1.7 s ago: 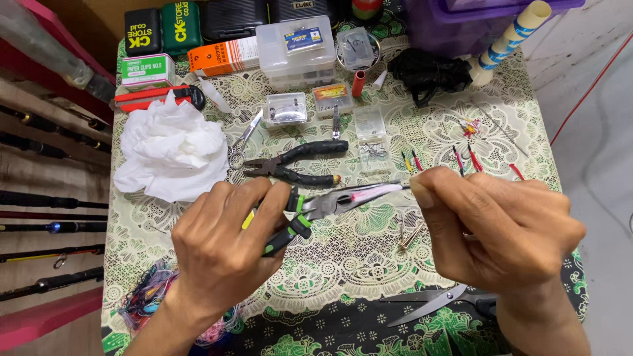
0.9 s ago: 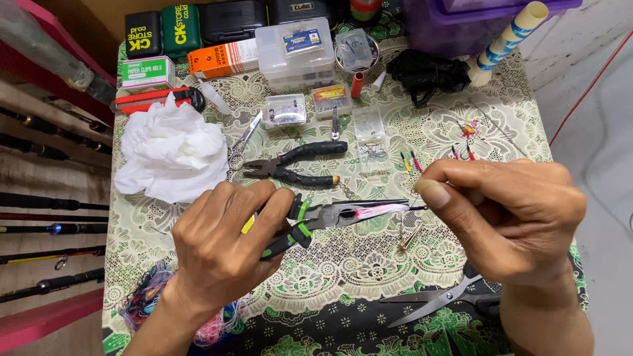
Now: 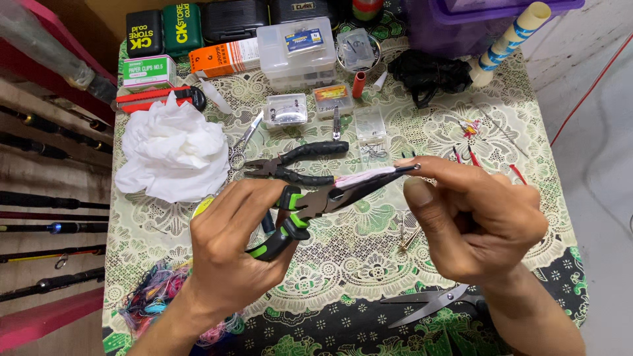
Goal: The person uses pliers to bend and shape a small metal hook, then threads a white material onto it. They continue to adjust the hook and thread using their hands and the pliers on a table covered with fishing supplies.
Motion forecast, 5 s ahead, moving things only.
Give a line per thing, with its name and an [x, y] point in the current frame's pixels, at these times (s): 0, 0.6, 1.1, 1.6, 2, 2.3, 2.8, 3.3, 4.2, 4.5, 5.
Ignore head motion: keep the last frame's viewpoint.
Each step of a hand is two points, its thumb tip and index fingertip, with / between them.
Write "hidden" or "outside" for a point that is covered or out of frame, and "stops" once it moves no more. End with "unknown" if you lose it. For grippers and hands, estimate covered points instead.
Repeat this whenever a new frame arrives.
green and black needle-nose pliers: [298, 209] [297, 197] [295, 193] [305, 194] [302, 195] [302, 195] [283, 224] [302, 289] stops
small hook with white and pink thread: [377, 174] [373, 163] [369, 158] [371, 165] [370, 162] [372, 163] [378, 169] [379, 204] [384, 220] stops
left hand: [297, 215]/[288, 190] [273, 202]/[274, 182] [267, 196]/[269, 178] [270, 198]/[274, 181] [274, 196]/[277, 183] [273, 201]/[270, 215] [275, 246]/[253, 244] [304, 306]/[288, 293] outside unknown
right hand: [410, 185]/[412, 166] [401, 177]/[398, 181] [399, 176]/[383, 185] [403, 161]/[395, 162] [404, 157]/[401, 157] [405, 155]/[407, 156] [407, 161]/[408, 164] [404, 199]/[406, 198] [410, 214]/[407, 208] [413, 217]/[413, 219] [412, 219]/[409, 218]

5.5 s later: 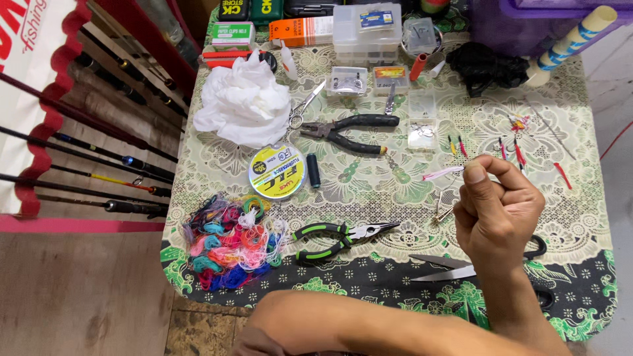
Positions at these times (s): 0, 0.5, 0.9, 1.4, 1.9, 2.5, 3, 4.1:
small hook with white and pink thread: [445, 172] [432, 169] [414, 178] [411, 181] [406, 183] [404, 185] [398, 183] [395, 185]
left hand: outside [404, 153]/[404, 147] [413, 196]/[406, 160] [412, 193]/[412, 170] [404, 183]/[407, 172] [400, 184]/[396, 164] [402, 182]/[406, 169] [396, 184]/[405, 180]
right hand: [471, 168]/[469, 169] [461, 166]/[457, 164] [436, 173]/[434, 169] [432, 179]/[431, 176] [421, 181]/[421, 176] [425, 180]/[423, 176] [415, 183]/[412, 179] [414, 179]/[408, 178]

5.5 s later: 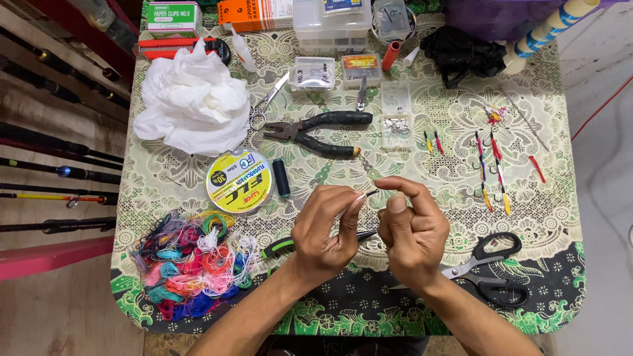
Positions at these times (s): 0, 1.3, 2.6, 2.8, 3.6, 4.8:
right hand: [398, 197]/[379, 184] [378, 196]/[363, 181] [385, 189]/[378, 185] [383, 189]/[378, 186] [379, 191]/[372, 182] [384, 188]/[378, 187]

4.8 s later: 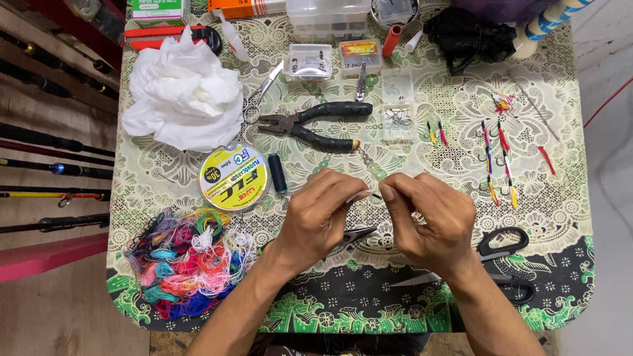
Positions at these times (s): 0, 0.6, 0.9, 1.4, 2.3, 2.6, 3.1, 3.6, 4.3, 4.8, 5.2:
small hook with white and pink thread: [363, 194] [358, 192] [354, 190] [357, 192] [365, 207] [358, 200] [348, 192] [347, 189] [334, 219] [251, 255] [247, 256]
left hand: [354, 190]/[370, 188] [355, 192]/[367, 191] [354, 190]/[361, 188] [355, 189]/[362, 187] [363, 201]/[376, 204] [358, 198]/[368, 200] [349, 191]/[360, 193] [350, 189]/[357, 189] [334, 220]/[342, 215] [254, 257]/[262, 248] [249, 261]/[255, 251]
right hand: [384, 186]/[377, 185] [378, 189]/[368, 188] [371, 195]/[362, 195] [371, 201]/[366, 201] [385, 187]/[380, 190] [375, 192]/[369, 197] [363, 195]/[349, 197] [374, 183]/[358, 186] [356, 199]/[345, 198] [334, 163]/[331, 152] [260, 91]/[267, 66]

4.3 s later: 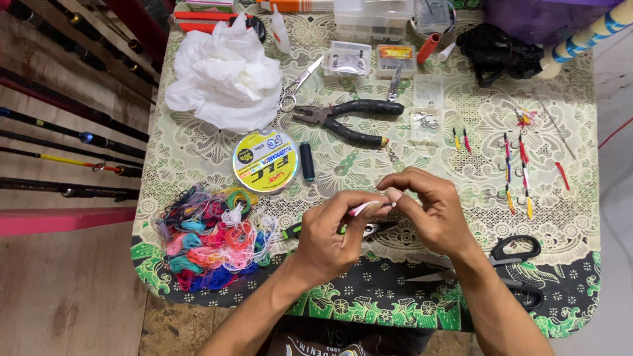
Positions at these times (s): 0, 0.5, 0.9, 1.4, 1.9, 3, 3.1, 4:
small hook with white and pink thread: [370, 204] [284, 231] [279, 233] stops
small white glue bottle: [280, 31] [280, 31] [280, 31] [284, 23] [342, 129] [321, 176] [321, 176] [327, 104]
left hand: [374, 202]/[382, 198] [288, 233]/[295, 226] [281, 237]/[287, 229] stops
right hand: [390, 189]/[378, 187] [376, 151]/[370, 141] [309, 77]/[318, 55] [272, 21]/[295, 39] [329, 140]/[337, 139] [310, 187]/[310, 171] [310, 187]/[312, 173] [320, 109]/[335, 115]

